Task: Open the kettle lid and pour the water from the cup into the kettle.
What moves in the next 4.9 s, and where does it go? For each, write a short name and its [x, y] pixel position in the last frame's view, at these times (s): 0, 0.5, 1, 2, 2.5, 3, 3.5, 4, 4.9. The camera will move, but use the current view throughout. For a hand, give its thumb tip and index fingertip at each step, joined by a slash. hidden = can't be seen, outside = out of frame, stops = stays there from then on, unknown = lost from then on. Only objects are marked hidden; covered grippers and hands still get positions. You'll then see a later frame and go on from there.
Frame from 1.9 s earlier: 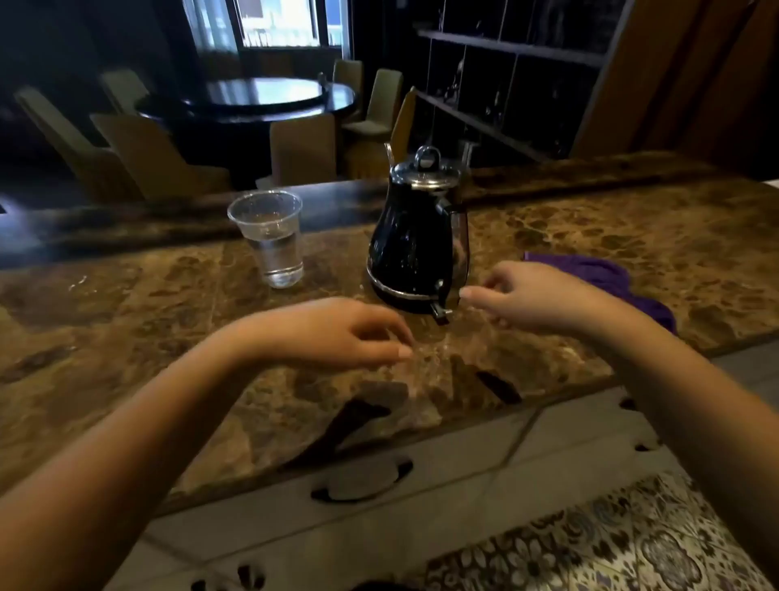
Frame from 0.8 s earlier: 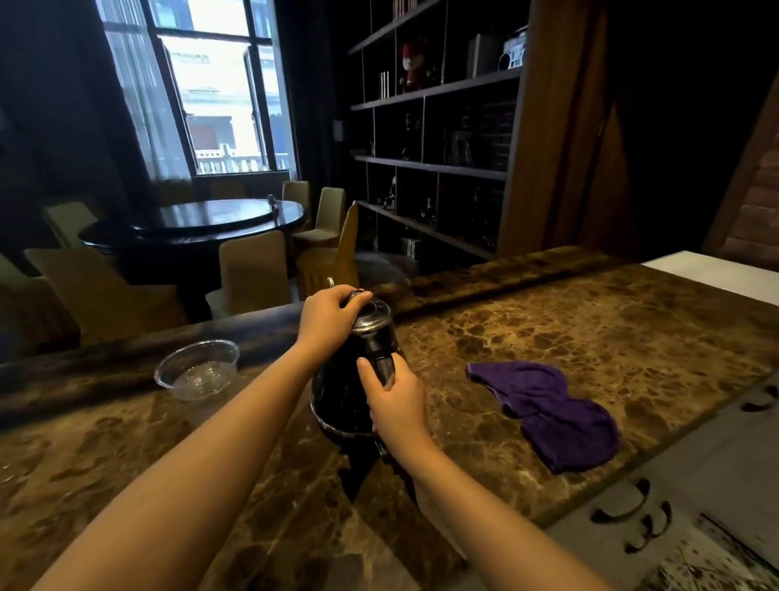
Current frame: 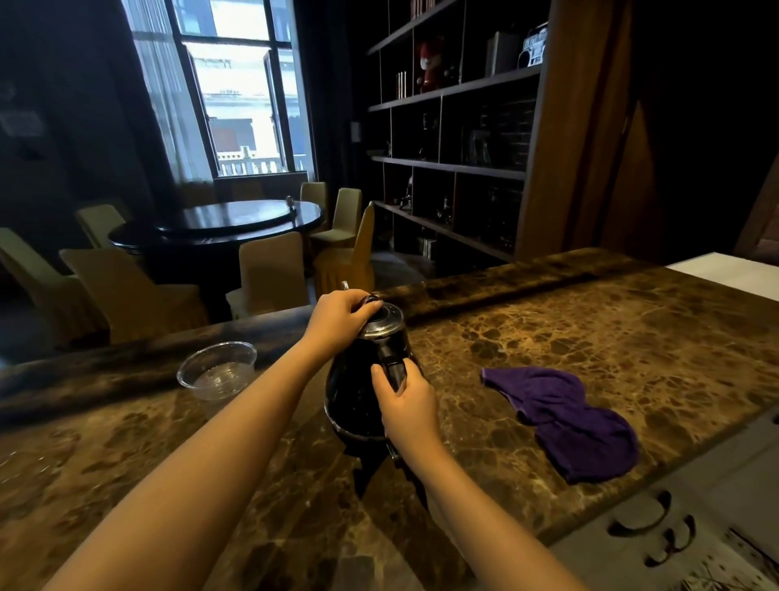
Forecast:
black gooseneck kettle: [360, 388] [365, 386] [364, 381] [339, 390] [330, 385] [318, 376] [330, 374] stops
round metal kettle lid: [381, 318] [382, 317] [369, 313] [264, 496] [253, 501] stops
clear plastic cup: [220, 377] [220, 377] [220, 377] [220, 377] [220, 377] [229, 383] [246, 350] [267, 308] [287, 295]
left hand: [378, 301]/[380, 306] [379, 302]/[379, 307] [361, 292]/[365, 298] [263, 482]/[260, 458] [231, 422]/[175, 404] [261, 398]/[206, 369] [270, 370]/[227, 326] [287, 332]/[251, 278] [297, 326]/[274, 264]
right hand: [375, 364]/[374, 362] [376, 362]/[375, 362] [379, 361]/[377, 366] [356, 366]/[356, 379] [352, 363]/[353, 381] [357, 357]/[364, 379] [366, 350]/[380, 372] [369, 352]/[371, 368] [368, 350]/[368, 366]

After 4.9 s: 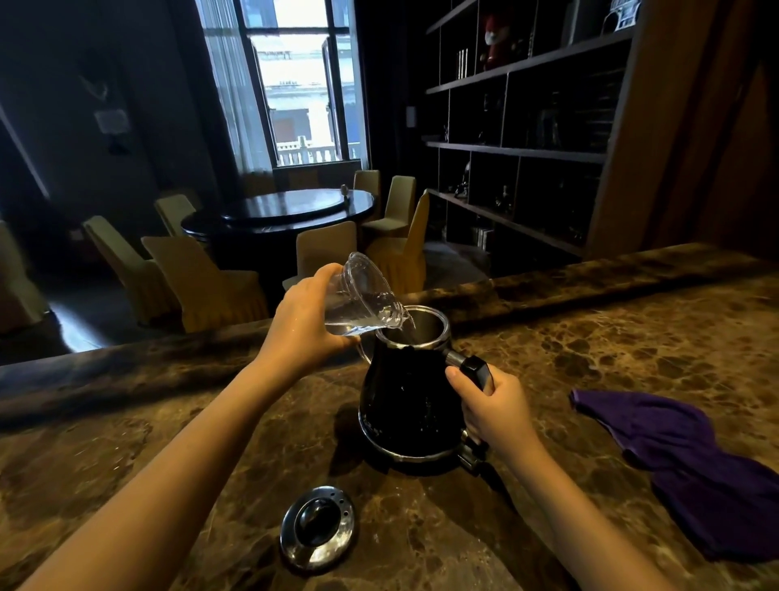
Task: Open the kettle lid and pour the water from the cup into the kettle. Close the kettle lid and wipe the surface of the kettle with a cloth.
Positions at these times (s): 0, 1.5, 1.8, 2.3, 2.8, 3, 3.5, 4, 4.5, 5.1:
round metal kettle lid: [318, 528] [318, 528] [318, 528] [318, 528] [318, 528] [318, 528] [332, 527] [389, 305] [426, 329] [419, 326]
clear plastic cup: [357, 300] [384, 296] [396, 298] [372, 295] [271, 413] [266, 416] [273, 409] stops
left hand: [367, 335]/[344, 264] [374, 319]/[397, 256] [371, 307]/[415, 252] [373, 335]/[373, 259] [300, 434]/[244, 390] [296, 440]/[235, 398] [321, 531]/[319, 508] [378, 290]/[376, 291] [418, 314]/[415, 316] [404, 307]/[394, 297]
right hand: [448, 368]/[450, 389] [446, 371]/[447, 387] [446, 369]/[452, 395] [447, 369]/[462, 398] [448, 367]/[466, 398] [449, 369]/[465, 398] [449, 366]/[462, 400] [447, 370]/[459, 399] [431, 387]/[431, 403] [400, 415]/[405, 414]

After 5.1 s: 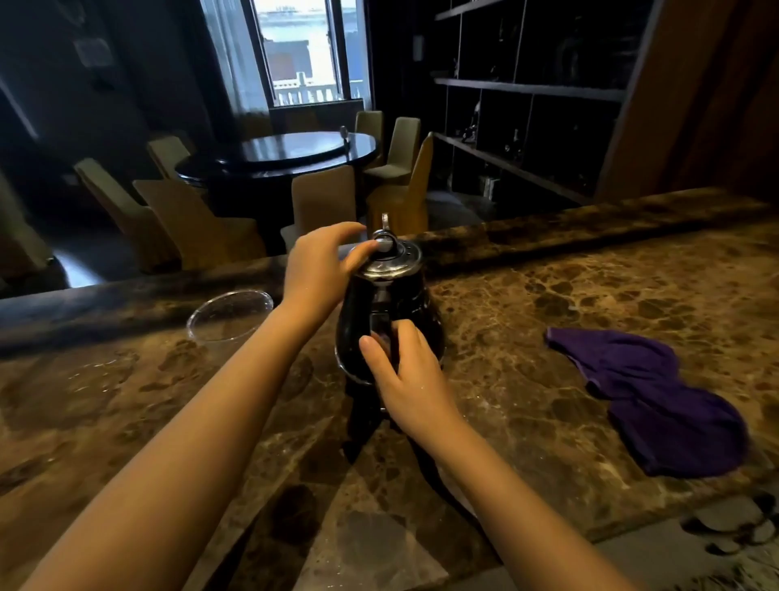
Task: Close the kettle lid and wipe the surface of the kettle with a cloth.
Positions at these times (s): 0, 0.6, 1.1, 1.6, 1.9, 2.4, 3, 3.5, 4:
black gooseneck kettle: [389, 317] [411, 321] [407, 329] [445, 298] [445, 283] [437, 276] [491, 234] [498, 243] [491, 248]
round metal kettle lid: [388, 257] [398, 257] [399, 257] [439, 196] [477, 160] [466, 136] [509, 108] [548, 105] [512, 127]
purple cloth: [651, 396] [633, 384] [618, 357] [519, 219] [598, 229] [637, 162] [577, 311] [609, 210] [557, 310]
left hand: [372, 236]/[364, 227] [396, 313]/[404, 327] [366, 288]/[360, 332] [377, 229]/[365, 296] [399, 201]/[388, 278] [421, 171]/[410, 255] [424, 150]/[405, 241] [468, 162]/[432, 241] [418, 173]/[400, 247]
right hand: [360, 339]/[368, 340] [637, 390]/[639, 353] [622, 316]/[618, 307] [486, 186]/[482, 165] [463, 266]/[483, 194] [422, 239]/[426, 172] [463, 367]/[460, 317] [537, 182]/[542, 125] [528, 282]/[519, 270]

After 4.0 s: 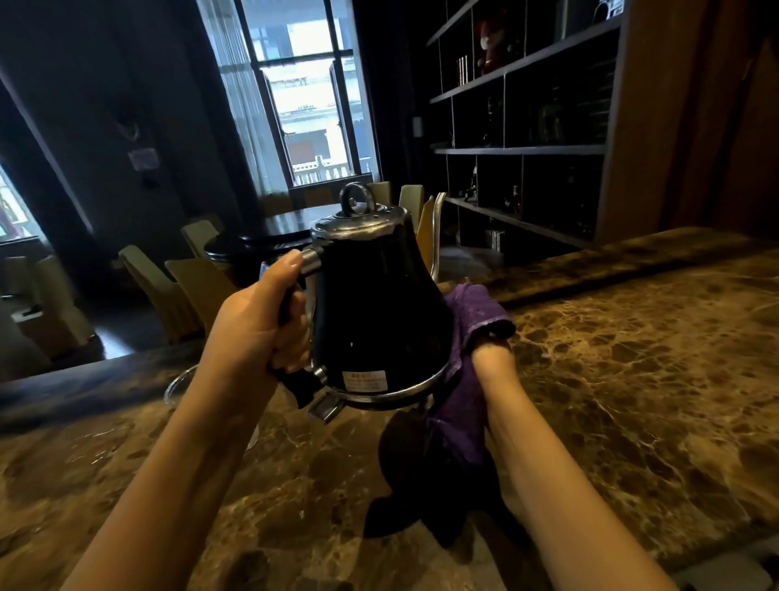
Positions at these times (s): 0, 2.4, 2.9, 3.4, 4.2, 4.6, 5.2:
black gooseneck kettle: [375, 311] hidden hidden [381, 323] [397, 350] [403, 377] [393, 400]
round metal kettle lid: [359, 219] hidden hidden [351, 225] [371, 269] [385, 305] [375, 335]
purple cloth: [469, 359] [537, 370] [531, 368] [526, 366] [532, 372] [517, 358] [503, 395]
right hand: [468, 334]/[465, 322] [504, 353]/[500, 328] unknown

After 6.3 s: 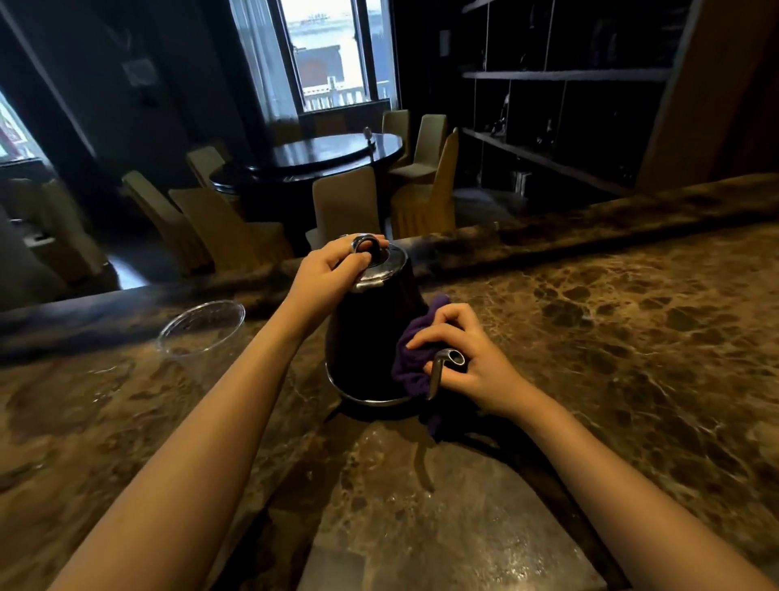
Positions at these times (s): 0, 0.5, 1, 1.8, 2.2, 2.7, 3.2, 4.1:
black gooseneck kettle: [371, 335] [373, 334] [371, 331] [367, 336] [364, 335] [354, 336] [367, 336] [376, 339]
round metal kettle lid: [374, 261] [362, 262] [359, 261] [358, 257] [353, 265] [354, 267] [357, 264] [361, 265]
purple cloth: [420, 353] [488, 386] [408, 411] [492, 368] [452, 339] [393, 351] [408, 412] [464, 424]
left hand: [364, 254]/[387, 238] [350, 258]/[379, 244] [350, 259]/[383, 249] [386, 271]/[361, 241] [352, 302]/[381, 253] [358, 296]/[377, 250] [367, 292]/[379, 248] [368, 290]/[387, 250]
right hand: [422, 367]/[409, 346] [487, 354]/[478, 338] [427, 383]/[421, 363] [500, 308]/[504, 300] [462, 281]/[464, 268] [392, 315]/[414, 288] [422, 386]/[426, 353] [445, 376]/[432, 348]

